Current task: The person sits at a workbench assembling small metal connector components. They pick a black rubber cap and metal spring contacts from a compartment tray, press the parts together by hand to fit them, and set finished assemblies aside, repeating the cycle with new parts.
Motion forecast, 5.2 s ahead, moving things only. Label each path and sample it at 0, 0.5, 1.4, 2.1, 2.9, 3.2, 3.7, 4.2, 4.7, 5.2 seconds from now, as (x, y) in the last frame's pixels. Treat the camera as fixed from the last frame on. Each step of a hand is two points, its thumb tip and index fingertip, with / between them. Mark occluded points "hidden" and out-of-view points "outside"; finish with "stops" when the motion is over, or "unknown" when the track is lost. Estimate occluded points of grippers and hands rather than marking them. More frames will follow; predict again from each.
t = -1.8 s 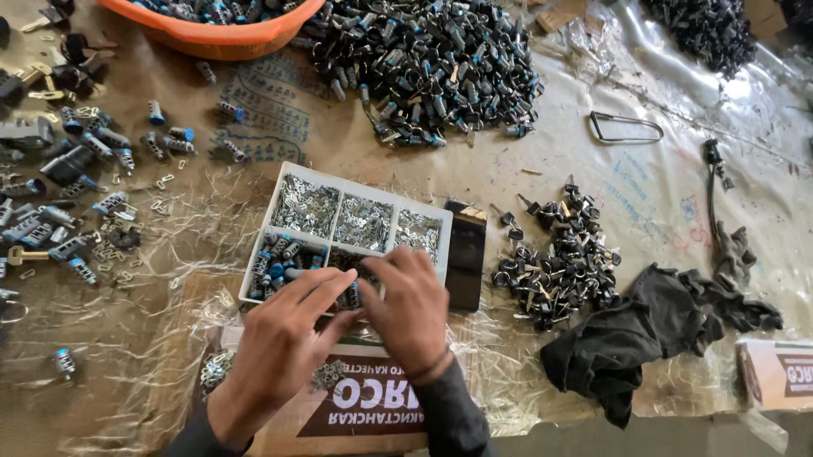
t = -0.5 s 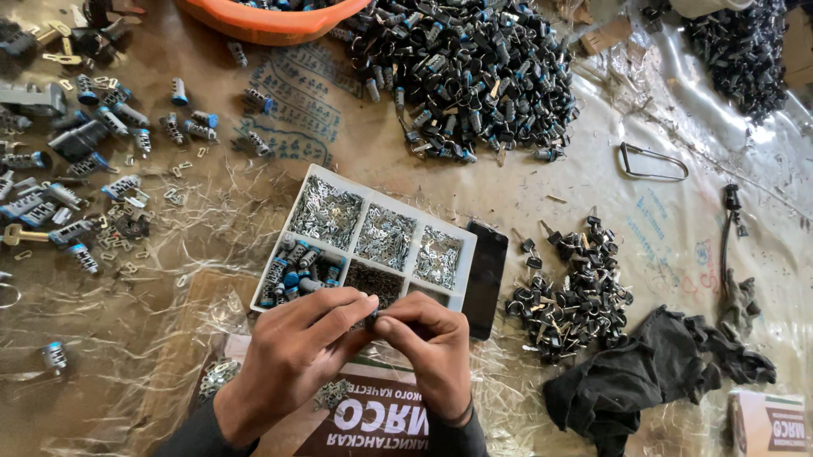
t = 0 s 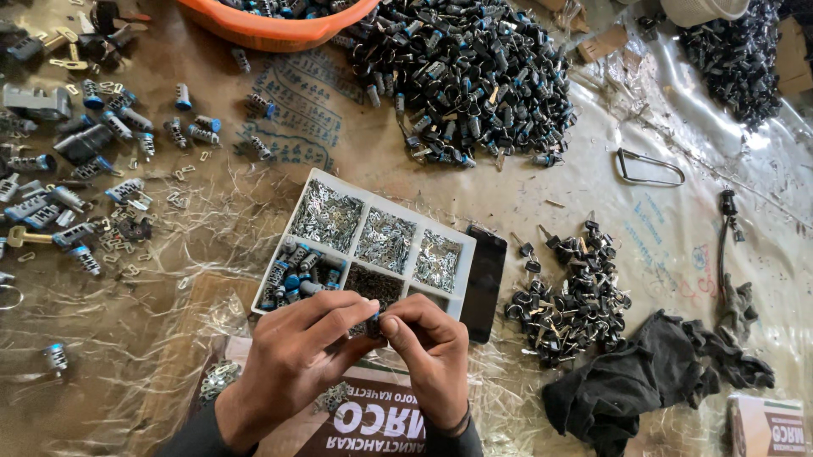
grey lock cylinder with blue cap: (373, 325) (377, 330) (371, 326) (371, 331) (374, 336) (373, 339) (377, 335) (356, 301) (360, 310) (360, 314)
left hand: (374, 345)/(370, 304) (374, 339)/(371, 310) (371, 346)/(369, 307) (364, 342)/(371, 312) (373, 353)/(373, 311) (372, 355)/(374, 314) (378, 360)/(382, 316) (350, 319)/(359, 275) (356, 326)/(357, 287) (361, 331)/(360, 294)
right hand: (387, 321)/(383, 324) (386, 325)/(382, 326) (388, 334)/(382, 330) (380, 341)/(380, 335) (386, 337)/(385, 330) (384, 337)/(384, 333) (382, 341)/(384, 320) (367, 292)/(374, 284) (370, 311)/(372, 307) (369, 319)/(371, 310)

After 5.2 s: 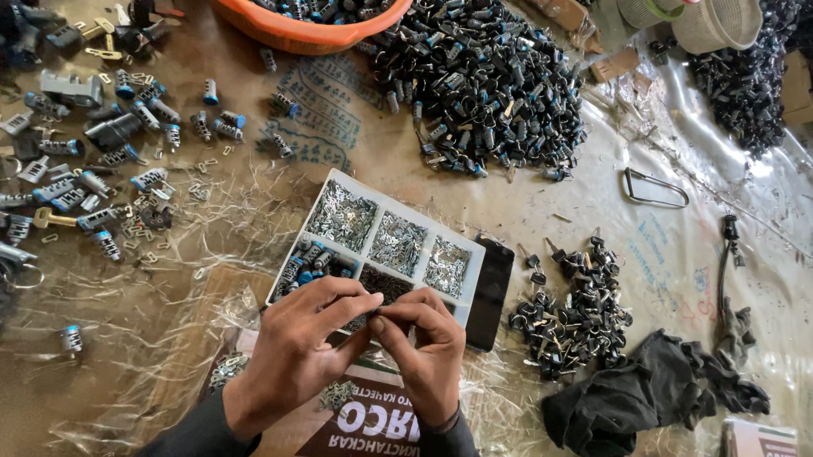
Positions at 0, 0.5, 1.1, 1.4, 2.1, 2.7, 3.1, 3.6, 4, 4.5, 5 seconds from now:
grey lock cylinder with blue cap: (372, 316) (371, 317) (361, 321) (363, 320) (336, 350) outside outside outside outside outside outside
pair of black-headed keys: (535, 269) (535, 269) (535, 269) (539, 266) (487, 434) (478, 425) stops
left hand: (372, 333)/(374, 297) (368, 329)/(374, 293) (358, 335)/(360, 296) (360, 333)/(362, 295) (347, 366)/(339, 330) outside outside/(246, 432) outside outside outside outside/(319, 456)
right hand: (379, 322)/(382, 313) (381, 328)/(383, 318) (493, 306)/(509, 302) (534, 265)/(549, 256) (481, 420)/(482, 405) outside outside/(344, 434) outside outside outside outside/(339, 445)

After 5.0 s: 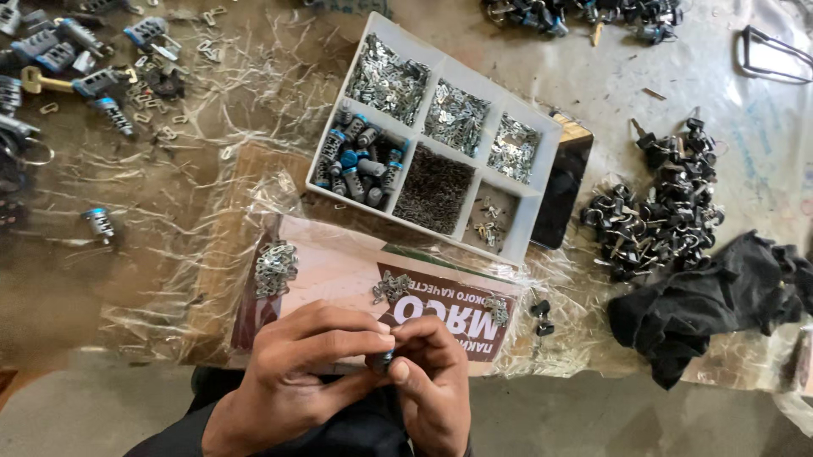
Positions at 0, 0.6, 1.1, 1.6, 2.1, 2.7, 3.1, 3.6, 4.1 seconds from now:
grey lock cylinder with blue cap: (381, 361) (397, 351) (449, 304) (450, 328) (402, 316) (376, 320) (394, 345) (412, 368) (396, 361)
left hand: (385, 374)/(385, 340) (394, 369)/(395, 338) (384, 344)/(383, 314) (397, 353)/(406, 313) (401, 334)/(405, 293) (376, 337)/(374, 295) (390, 358)/(393, 322) (405, 382)/(417, 346) (388, 377)/(397, 341)
right hand: (396, 362)/(398, 334) (408, 364)/(419, 348) (441, 315)/(455, 329) (450, 335)/(472, 344) (451, 296)/(472, 284) (434, 339)/(442, 325) (426, 379)/(436, 355) (422, 378)/(423, 358) (411, 381)/(407, 362)

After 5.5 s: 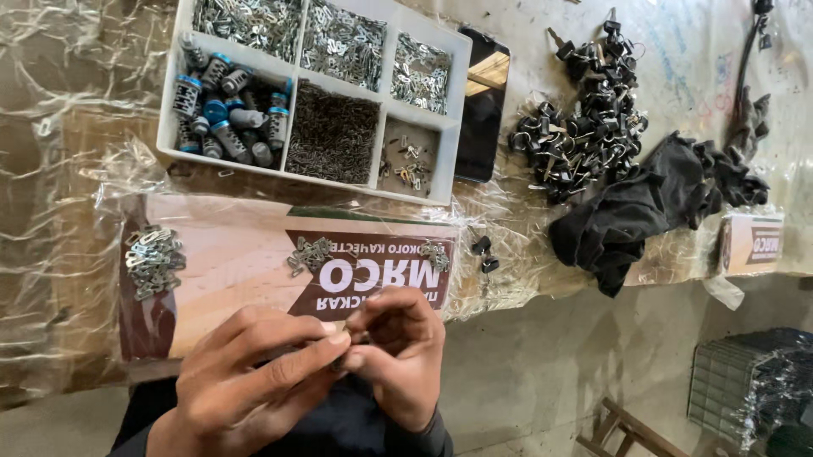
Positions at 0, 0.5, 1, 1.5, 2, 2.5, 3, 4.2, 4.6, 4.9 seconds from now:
grey lock cylinder with blue cap: (343, 353) (269, 331) (301, 349) (345, 359) (342, 356) (137, 346) (196, 344) (340, 362) (351, 358) (354, 363)
left hand: (339, 363)/(337, 333) (281, 350)/(255, 301) (308, 362)/(292, 320) (342, 382)/(342, 333) (341, 373)/(345, 329) (159, 371)/(102, 316) (210, 364)/(171, 318) (333, 390)/(340, 338) (342, 380)/(351, 331) (343, 387)/(355, 336)
right hand: (349, 351)/(373, 310) (345, 312)/(362, 281) (336, 348)/(331, 317) (370, 358)/(393, 357) (362, 351)/(365, 343) (212, 330)/(206, 270) (269, 351)/(263, 331) (360, 357)/(399, 361) (364, 352)/(400, 361) (372, 351)/(408, 356)

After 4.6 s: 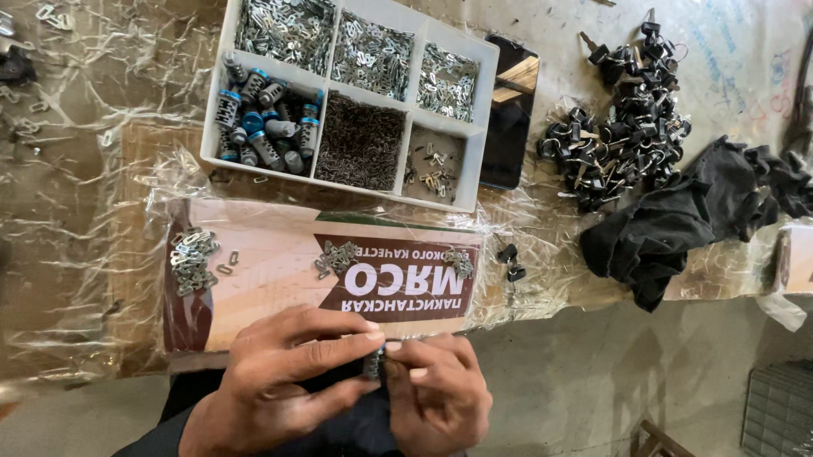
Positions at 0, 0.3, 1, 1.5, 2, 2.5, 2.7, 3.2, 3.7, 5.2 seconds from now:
grey lock cylinder with blue cap: (373, 362) (377, 367) (364, 356) (373, 356) (385, 364) (382, 356) (381, 354) (372, 346) (305, 303) (376, 345)
left hand: (365, 383)/(374, 336) (365, 390)/(378, 341) (360, 377)/(361, 331) (368, 373)/(372, 328) (376, 387)/(382, 341) (376, 376)/(380, 331) (375, 377)/(380, 332) (363, 369)/(368, 326) (304, 329)/(291, 279) (366, 371)/(374, 322)
right hand: (387, 356)/(422, 368) (395, 356)/(430, 363) (415, 311)/(445, 288) (382, 339)/(414, 300) (398, 394)/(396, 383) (401, 361)/(418, 356) (383, 356)/(399, 351) (374, 345)/(386, 319) (326, 339)/(351, 284) (388, 339)/(398, 342)

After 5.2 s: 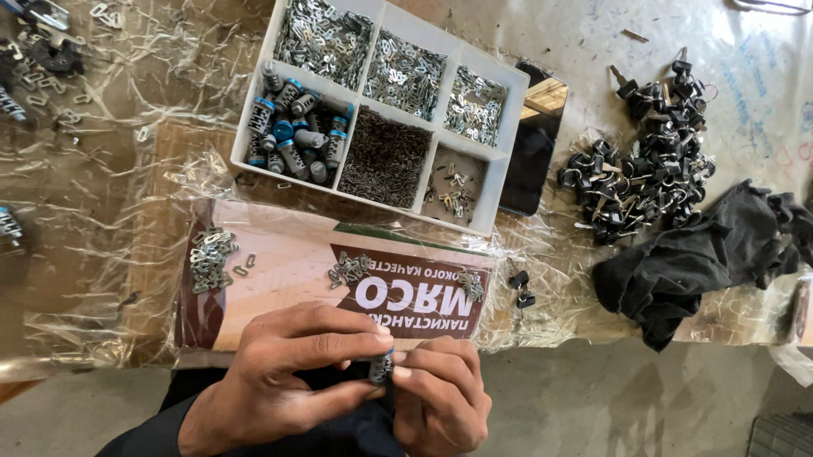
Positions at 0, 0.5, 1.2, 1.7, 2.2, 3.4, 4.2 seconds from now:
grey lock cylinder with blue cap: (380, 364) (351, 350) (368, 367) (377, 374) (330, 370) (340, 358) (387, 356)
left hand: (367, 389)/(381, 341) (340, 373)/(346, 330) (350, 383)/(361, 345) (368, 398)/(377, 349) (326, 392)/(320, 352) (337, 382)/(334, 332) (364, 374)/(381, 340)
right hand: (392, 358)/(402, 363) (359, 345)/(373, 316) (393, 378)/(400, 370) (387, 374)/(401, 375) (344, 335)/(345, 309) (359, 369)/(366, 354) (382, 366)/(400, 336)

